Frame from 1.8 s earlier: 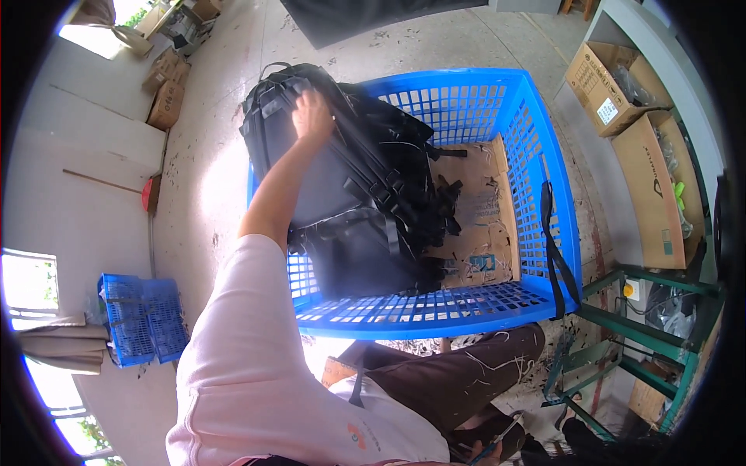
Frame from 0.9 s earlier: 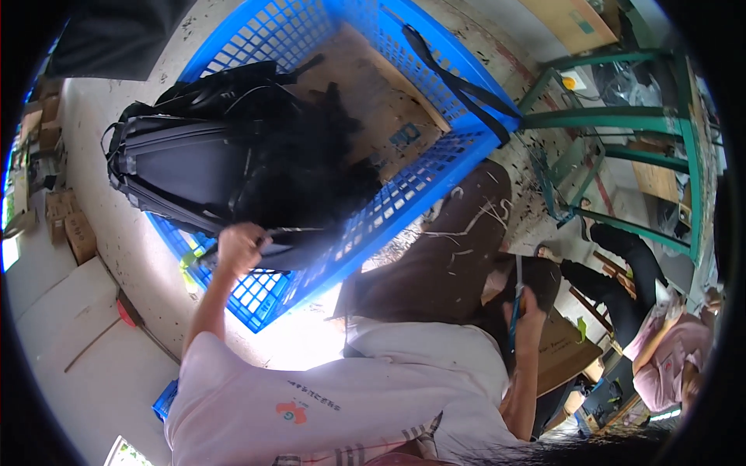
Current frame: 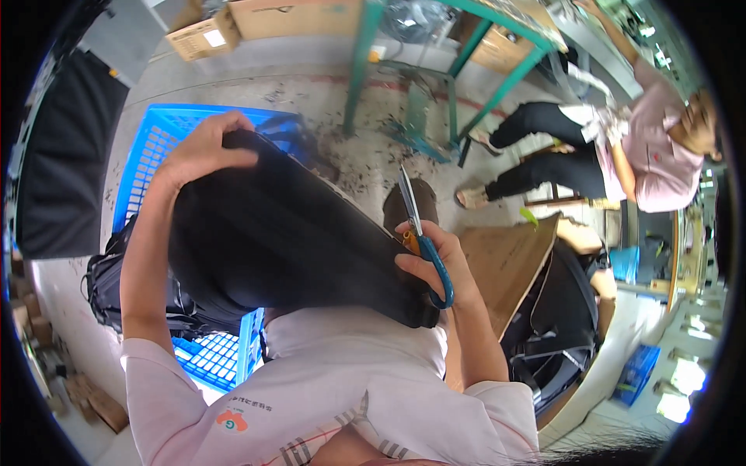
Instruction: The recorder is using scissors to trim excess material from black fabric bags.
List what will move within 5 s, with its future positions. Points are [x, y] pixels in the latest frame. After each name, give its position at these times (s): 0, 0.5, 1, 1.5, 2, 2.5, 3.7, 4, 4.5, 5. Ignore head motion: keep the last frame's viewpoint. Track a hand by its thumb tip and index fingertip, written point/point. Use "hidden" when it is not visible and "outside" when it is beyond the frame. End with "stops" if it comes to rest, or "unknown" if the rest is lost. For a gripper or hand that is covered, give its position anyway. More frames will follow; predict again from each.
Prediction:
blue and yellow handled scissors: [420, 236] [477, 284] [436, 273] [418, 271] [399, 255] [381, 245] [346, 232] [350, 234] [338, 234] [329, 231]
black fabric bag panel: [291, 233] [309, 253] [303, 251] [292, 258] [288, 259] [291, 264] [296, 262] [298, 265] [294, 267] [291, 268]
left hand: [247, 162]/[241, 147] [245, 166]/[237, 153] [241, 174]/[227, 158] [224, 188]/[212, 170] [216, 198]/[203, 182] [221, 205]/[209, 192] [234, 209]/[223, 195] [238, 210]/[228, 195] [238, 218]/[227, 200] [239, 220]/[226, 203]
right hand: [393, 268]/[396, 237] [458, 302]/[468, 262] [422, 307]/[431, 254] [407, 301]/[416, 254] [392, 293]/[397, 242] [372, 277]/[380, 234] [342, 262]/[344, 214] [346, 262]/[348, 219] [333, 261]/[336, 218] [323, 261]/[325, 213]

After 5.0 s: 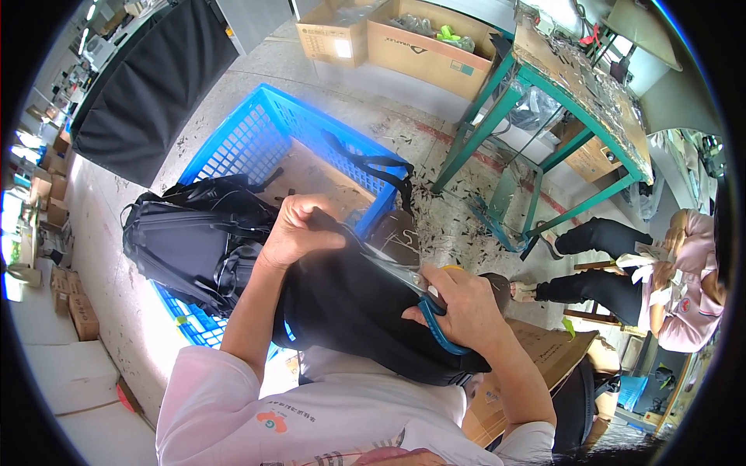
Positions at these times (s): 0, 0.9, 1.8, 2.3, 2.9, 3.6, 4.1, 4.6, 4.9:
blue and yellow handled scissors: [424, 294] [422, 288] [436, 266] [445, 271] [452, 270] [461, 273] [475, 255] [502, 309] [550, 294]
black fabric bag panel: [361, 305] [360, 307] [363, 299] [371, 307] [381, 309] [401, 312] [394, 286] [392, 218] [430, 272]
left hand: [340, 247]/[335, 227] [346, 243]/[341, 223] [368, 240]/[361, 189] [380, 249]/[382, 178] [392, 263]/[397, 172] [406, 264]/[406, 171] [265, 283]/[285, 260] [314, 151]/[319, 133] [411, 212]/[421, 201]
right hand: [407, 317]/[427, 277] [405, 308]/[425, 269] [418, 303]/[439, 243] [430, 306]/[446, 251] [438, 307]/[455, 253] [434, 299]/[440, 251] [452, 270]/[459, 229] [468, 319]/[484, 288] [522, 322]/[555, 262]

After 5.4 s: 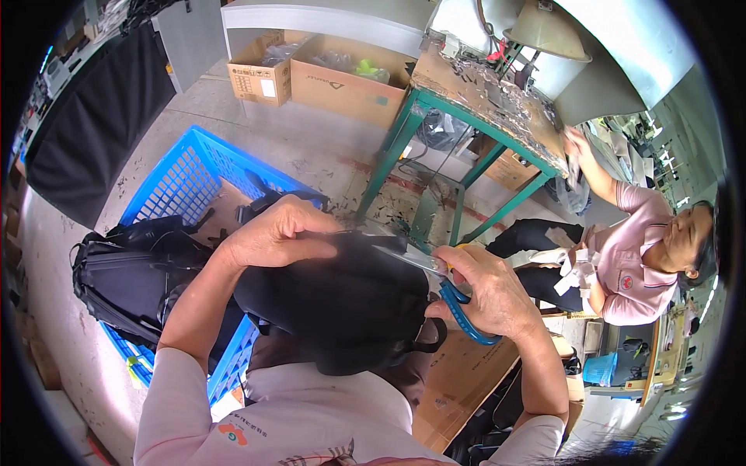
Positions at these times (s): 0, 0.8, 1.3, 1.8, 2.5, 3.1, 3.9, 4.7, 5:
blue and yellow handled scissors: [444, 277] [445, 283] [445, 283] [423, 265] [462, 271] [462, 277] [433, 273] [431, 315] [448, 316]
black fabric bag panel: [338, 299] [336, 305] [341, 308] [341, 301] [340, 296] [337, 294] [327, 294] [334, 266] [337, 264]
left hand: [331, 252]/[344, 240] [332, 263]/[344, 250] [338, 274]/[341, 258] [324, 273]/[324, 243] [272, 261]/[275, 236] [268, 263]/[265, 237] [270, 250]/[265, 217] [290, 208]/[304, 194] [291, 207]/[304, 195]
right hand: [431, 312]/[441, 256] [430, 311]/[445, 271] [435, 302]/[443, 266] [405, 298]/[405, 258] [456, 312]/[459, 256] [455, 305]/[461, 268] [416, 300]/[413, 258] [411, 338]/[431, 293] [434, 340]/[453, 300]

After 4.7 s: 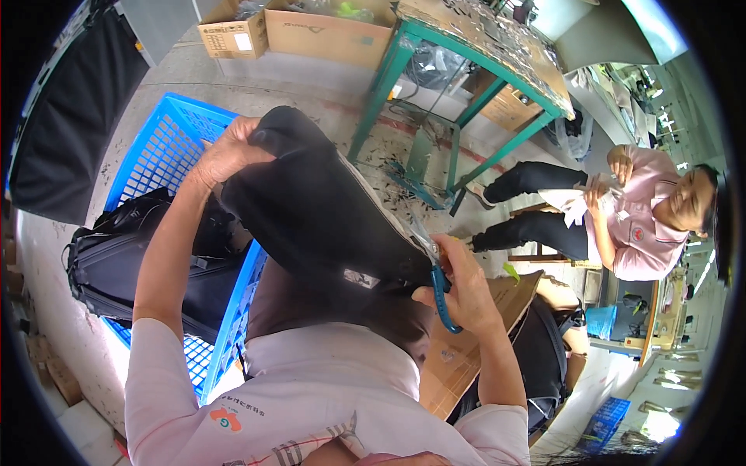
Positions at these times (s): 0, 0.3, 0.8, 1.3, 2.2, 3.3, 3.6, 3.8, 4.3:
blue and yellow handled scissors: [437, 266] [455, 266] [443, 251] [438, 245] [420, 224] [413, 221] [403, 225] [398, 223] [387, 227]
black fabric bag panel: [326, 216] [329, 213] [315, 211] [309, 207] [298, 208] [291, 209] [290, 214] [286, 215] [287, 219]
left hand: [273, 156]/[287, 140] [274, 156]/[287, 141] [264, 156]/[277, 139] [256, 156]/[264, 138] [234, 157]/[236, 140] [229, 173]/[230, 150] [230, 180]/[232, 160] [230, 184]/[232, 165] [236, 192]/[238, 175]
right hand: [415, 292]/[436, 241] [441, 294]/[460, 249] [431, 277]/[449, 240] [421, 277]/[440, 228] [405, 257]/[421, 200] [404, 260]/[413, 202] [392, 259]/[406, 216] [388, 257]/[406, 218] [374, 259]/[396, 220]

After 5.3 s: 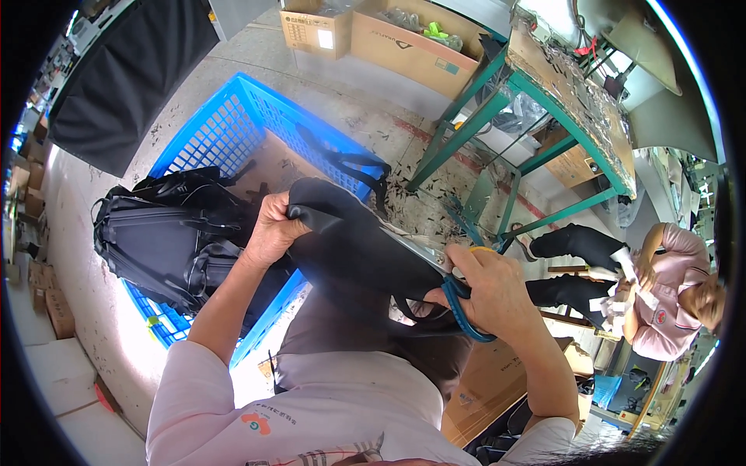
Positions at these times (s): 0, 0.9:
blue and yellow handled scissors: [449, 270] [433, 282]
left hand: [320, 224]/[323, 206] [331, 239]/[338, 225]
right hand: [431, 294]/[456, 262] [415, 311]/[437, 266]

